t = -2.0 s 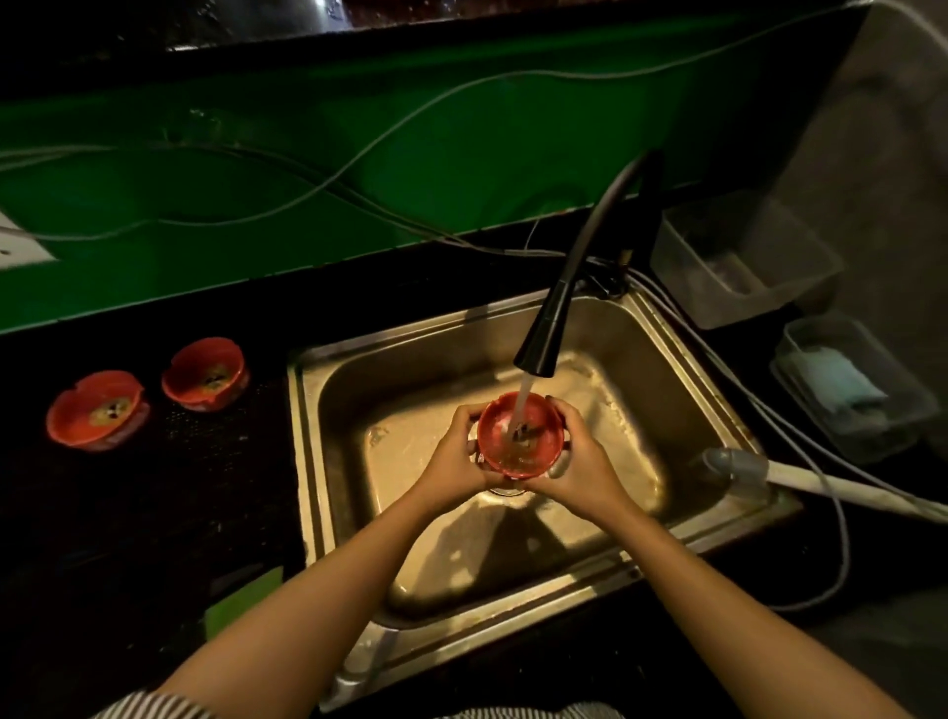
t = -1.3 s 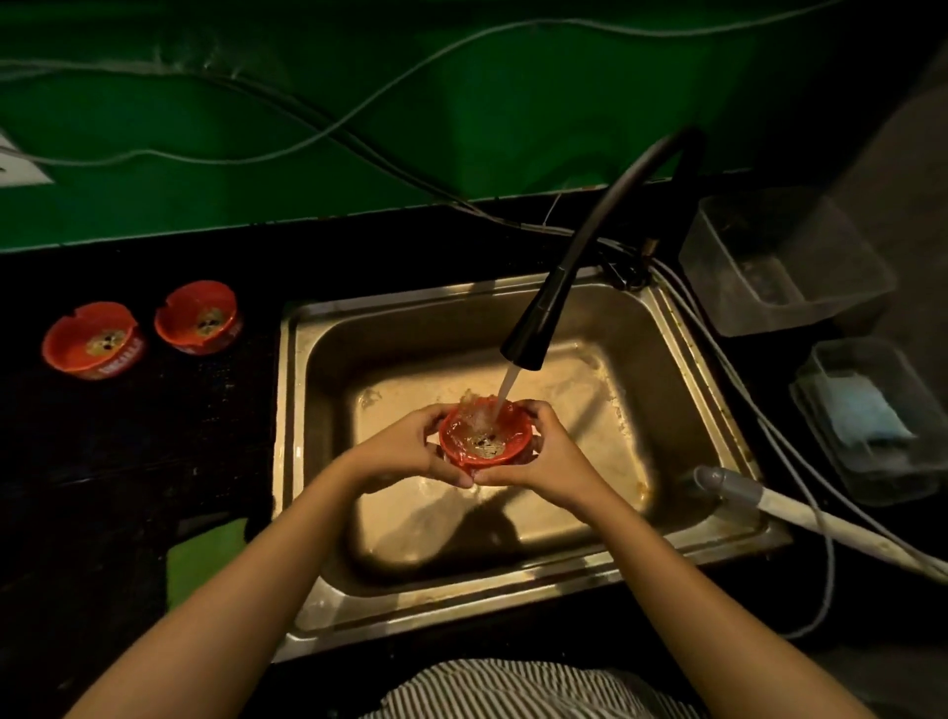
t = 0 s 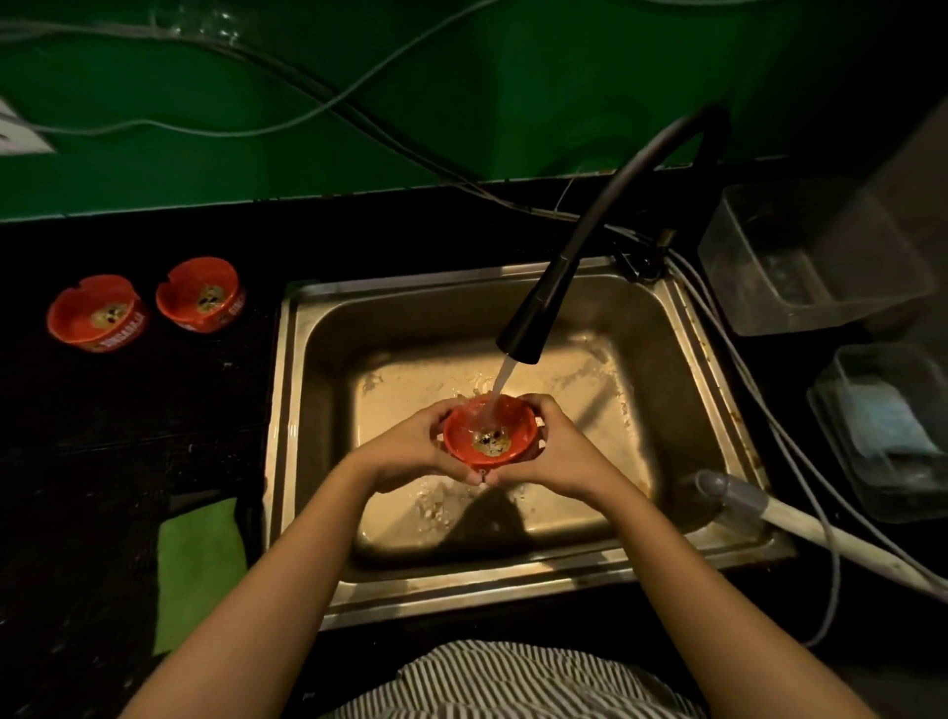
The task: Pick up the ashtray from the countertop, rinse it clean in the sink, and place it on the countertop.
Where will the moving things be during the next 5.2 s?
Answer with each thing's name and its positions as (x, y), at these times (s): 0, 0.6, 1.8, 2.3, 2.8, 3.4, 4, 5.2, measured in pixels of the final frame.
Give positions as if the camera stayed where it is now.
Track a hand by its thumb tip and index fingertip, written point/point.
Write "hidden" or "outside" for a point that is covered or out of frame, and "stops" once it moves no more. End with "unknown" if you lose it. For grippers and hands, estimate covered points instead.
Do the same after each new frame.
red round ashtray: (489, 431) (490, 401) (492, 405) (488, 438) (501, 417) (483, 434) stops
left hand: (470, 488)/(482, 414) (493, 451)/(480, 358) (497, 453)/(478, 356) (476, 487)/(478, 409) (515, 468)/(493, 378) (472, 453)/(475, 408) (495, 467)/(482, 406) (480, 497)/(479, 406)
right hand: (485, 484)/(514, 400) (477, 449)/(518, 365) (480, 449)/(520, 363) (492, 498)/(497, 415) (500, 458)/(519, 373) (481, 468)/(485, 414) (510, 403)/(504, 399) (487, 495)/(496, 400)

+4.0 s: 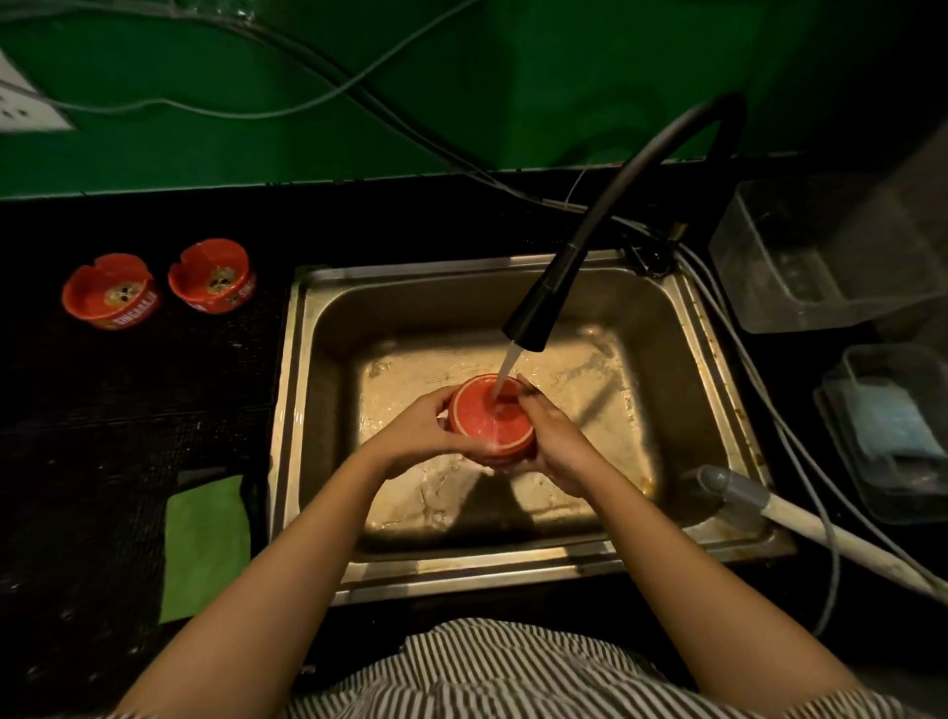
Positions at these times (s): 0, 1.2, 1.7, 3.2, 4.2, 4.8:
red round ashtray: (493, 418) (490, 423) (488, 409) (345, 440) (194, 361) (194, 361)
left hand: (496, 454)/(486, 394) (481, 483)/(483, 394) (474, 461)/(478, 365) (361, 457)/(348, 386) (266, 313)/(213, 228) (331, 37)/outside
right hand: (514, 392)/(508, 388) (488, 481)/(500, 388) (470, 469)/(504, 379) (346, 493)/(364, 445) (363, 343)/(387, 305) outside

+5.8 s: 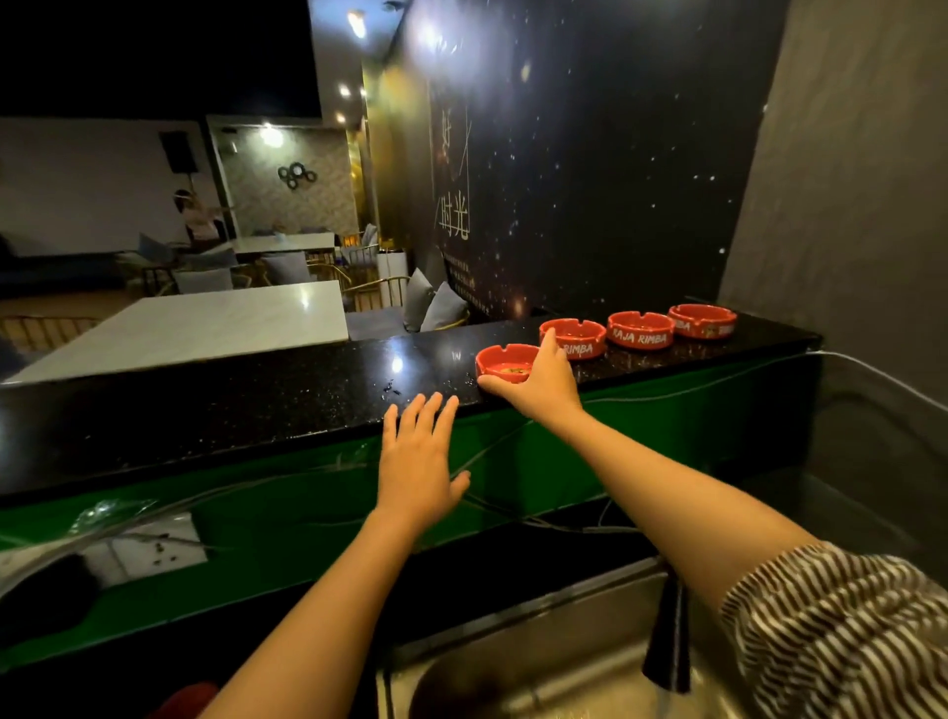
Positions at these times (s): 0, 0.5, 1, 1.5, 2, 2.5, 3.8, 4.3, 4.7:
red round ashtray: (508, 365) (585, 636) outside outside outside outside outside outside outside
left hand: (474, 465)/(452, 390) outside/(551, 601) outside outside outside outside outside/(636, 699) outside outside
right hand: (478, 378)/(553, 327) (571, 710)/(611, 569) outside outside outside outside/(685, 713) outside/(675, 698) outside outside

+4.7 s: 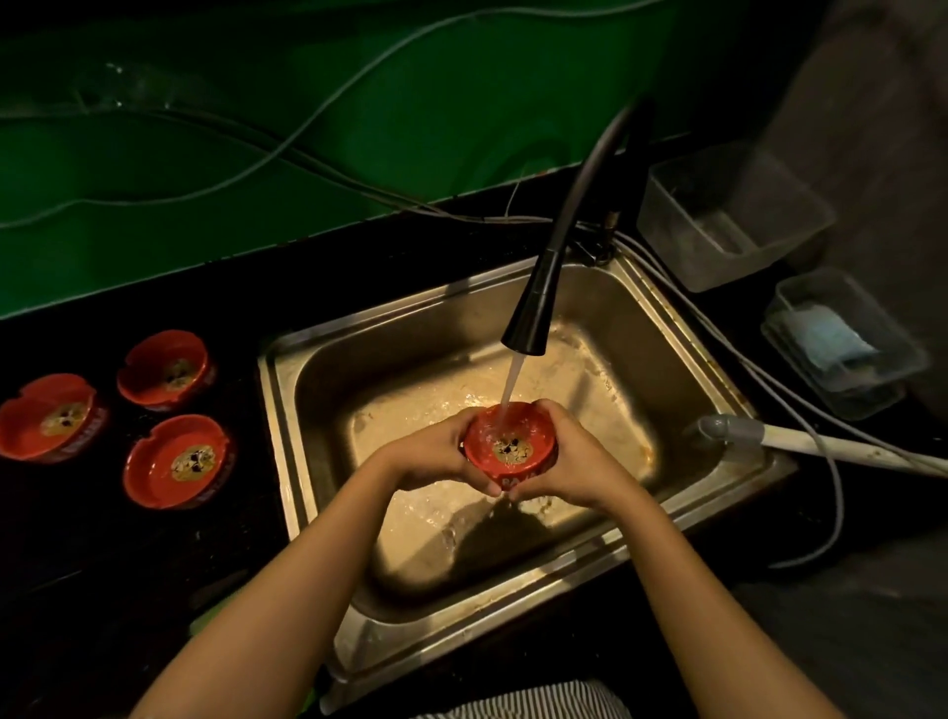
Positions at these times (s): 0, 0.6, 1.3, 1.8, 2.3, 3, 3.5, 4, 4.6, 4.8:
red round ashtray: (510, 442) (503, 393) (501, 433) (513, 402) (497, 425) (494, 427) (506, 419) stops
left hand: (490, 497)/(502, 422) (495, 441)/(492, 343) (474, 486)/(491, 417) (519, 456)/(498, 362) (491, 442)/(486, 408) (494, 455)/(485, 389) (504, 476)/(497, 380) (496, 467)/(493, 374) (514, 470)/(496, 375) (498, 464)/(494, 373)
right hand: (508, 500)/(525, 406) (481, 439)/(527, 359) (498, 488)/(517, 403) (504, 445)/(532, 358) (496, 463)/(510, 395) (513, 410)/(506, 398) (500, 479)/(526, 377) (499, 486)/(504, 396) (494, 473)/(533, 383) (482, 473)/(529, 385)

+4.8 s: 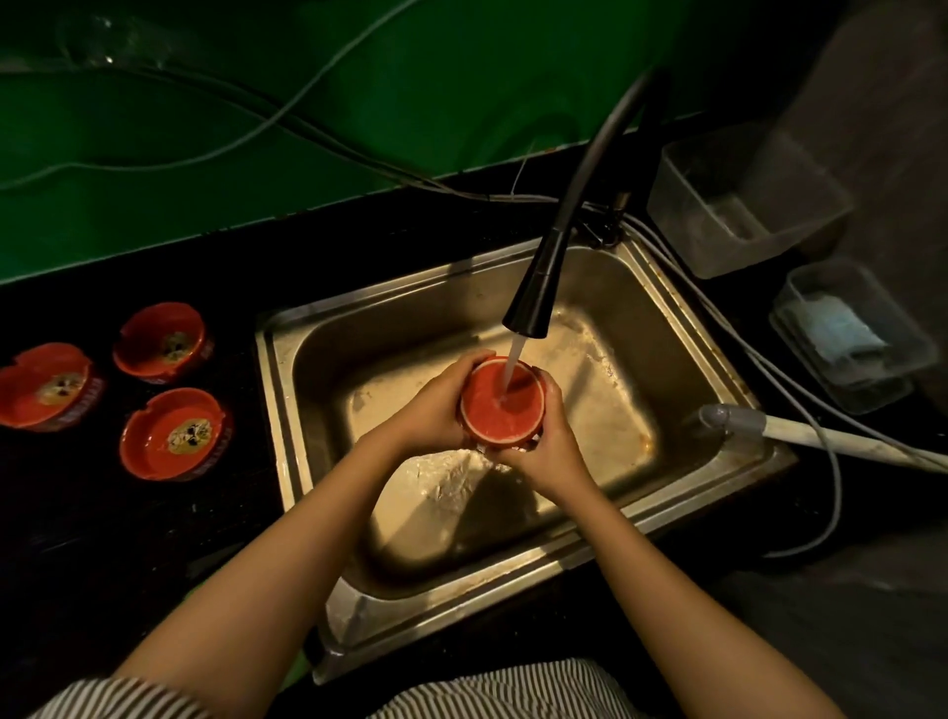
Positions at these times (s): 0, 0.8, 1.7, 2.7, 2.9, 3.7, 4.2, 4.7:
red round ashtray: (502, 402) (505, 417) (498, 420) (443, 454) (421, 461) (118, 502) (64, 473) (53, 478)
left hand: (495, 447)/(494, 355) (494, 478)/(494, 388) (479, 474)/(484, 398) (425, 507)/(430, 398) (414, 516)/(405, 414) (170, 513)/(78, 470) (122, 483)/(12, 441) (169, 383)/(98, 325)
right hand: (479, 455)/(529, 369) (501, 470)/(516, 379) (501, 473)/(506, 397) (435, 518)/(463, 432) (432, 525)/(442, 448) (371, 474)/(393, 429) (375, 452)/(390, 415) (382, 350)/(388, 301)

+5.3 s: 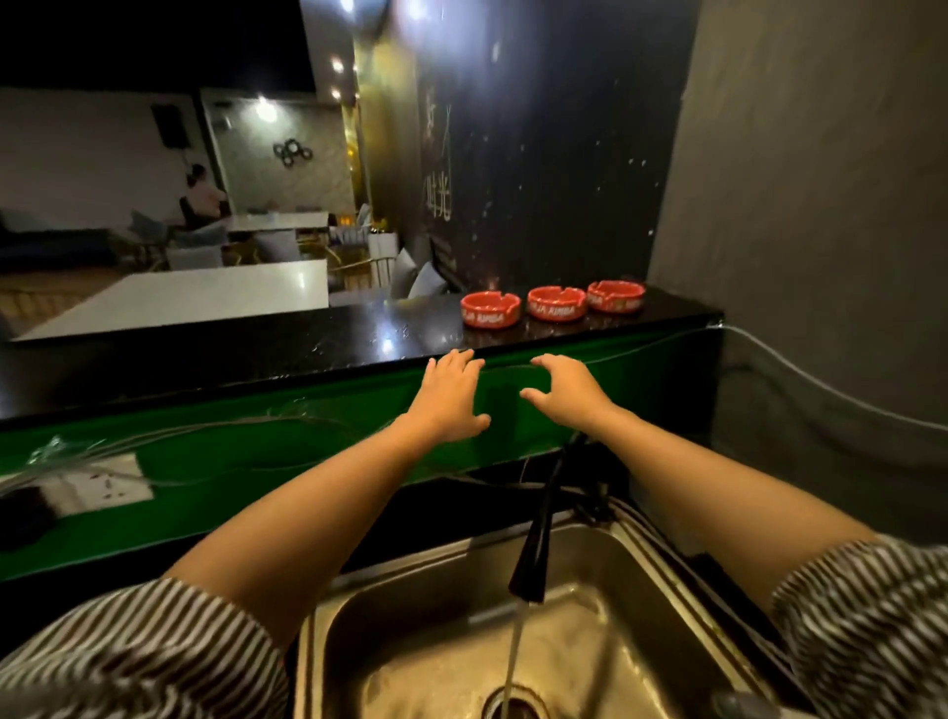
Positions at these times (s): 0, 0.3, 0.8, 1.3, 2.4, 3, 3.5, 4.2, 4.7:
red round ashtray: (490, 308) (490, 308) (487, 303) (513, 352) (510, 699) (508, 647) (504, 687) (510, 629) (498, 687)
left hand: (491, 418)/(480, 356) (488, 389)/(467, 330) (478, 406)/(460, 350) (489, 416)/(468, 353) outside/(488, 671) (513, 703)/(488, 607) outside/(489, 665) (514, 677)/(485, 582) outside/(483, 658)
right hand: (519, 393)/(535, 361) (514, 338)/(533, 317) (464, 310)/(528, 283) (488, 367)/(550, 315) outside/(520, 660) (508, 715)/(524, 612) outside/(512, 650) (506, 681)/(523, 591) outside/(507, 659)

